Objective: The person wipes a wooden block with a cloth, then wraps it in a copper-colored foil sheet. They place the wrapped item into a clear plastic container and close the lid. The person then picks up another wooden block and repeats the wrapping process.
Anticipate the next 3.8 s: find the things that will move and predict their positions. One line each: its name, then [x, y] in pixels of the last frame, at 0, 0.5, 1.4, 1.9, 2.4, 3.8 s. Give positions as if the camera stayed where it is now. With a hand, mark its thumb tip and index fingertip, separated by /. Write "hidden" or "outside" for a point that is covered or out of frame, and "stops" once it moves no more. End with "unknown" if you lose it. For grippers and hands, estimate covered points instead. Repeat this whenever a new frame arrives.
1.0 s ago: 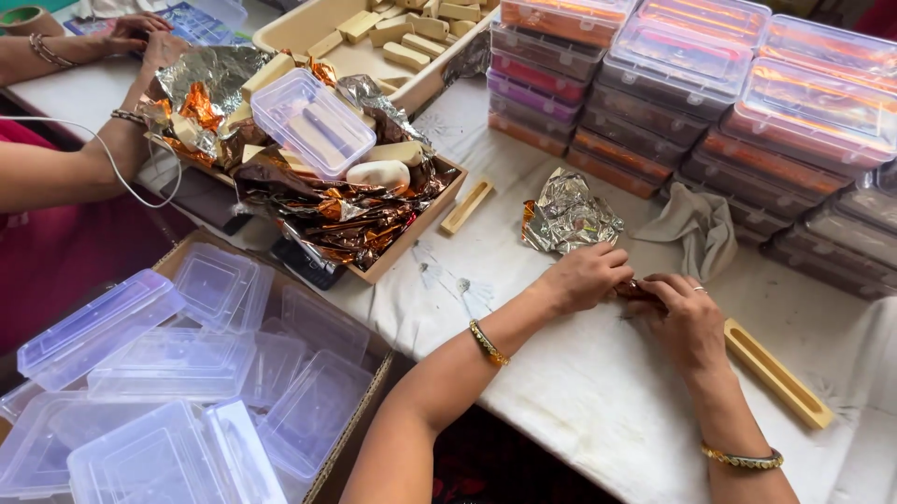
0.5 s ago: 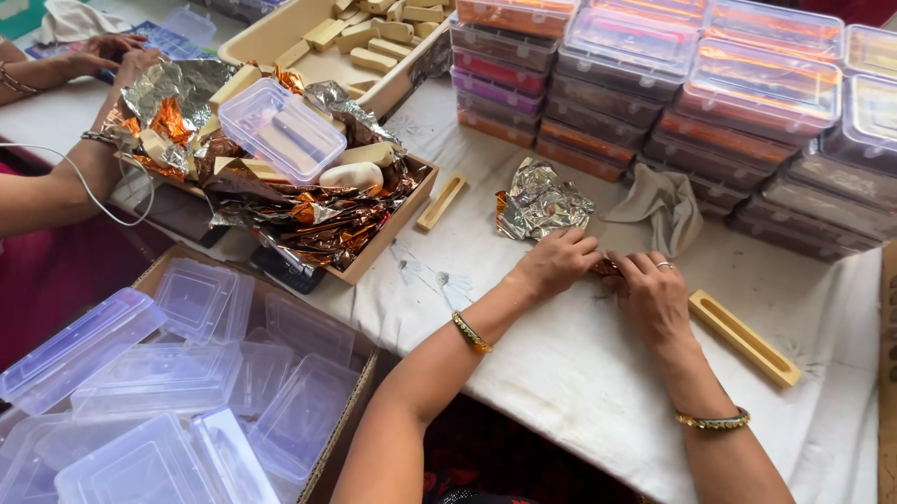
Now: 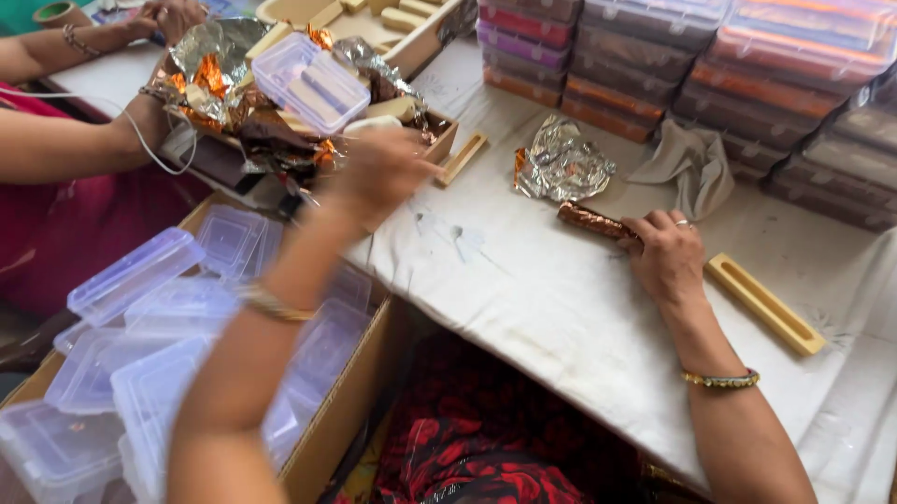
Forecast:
copper foil-wrapped wooden block: [600, 224] [599, 222] [595, 229] [641, 207] [781, 178] [562, 270]
clear plastic container with hinged lid: [237, 241] [237, 241] [224, 239] [418, 228] [591, 233] [591, 214]
left hand: [433, 167]/[408, 169] [230, 265]/[209, 223] [183, 227]/[186, 219] [360, 170]/[381, 152] [621, 196]/[672, 138] [575, 172]/[570, 168]
right hand: [624, 243]/[625, 221] [620, 240]/[622, 220] [617, 247]/[622, 227] [654, 234]/[667, 213] [750, 209]/[771, 197] [592, 279]/[586, 265]

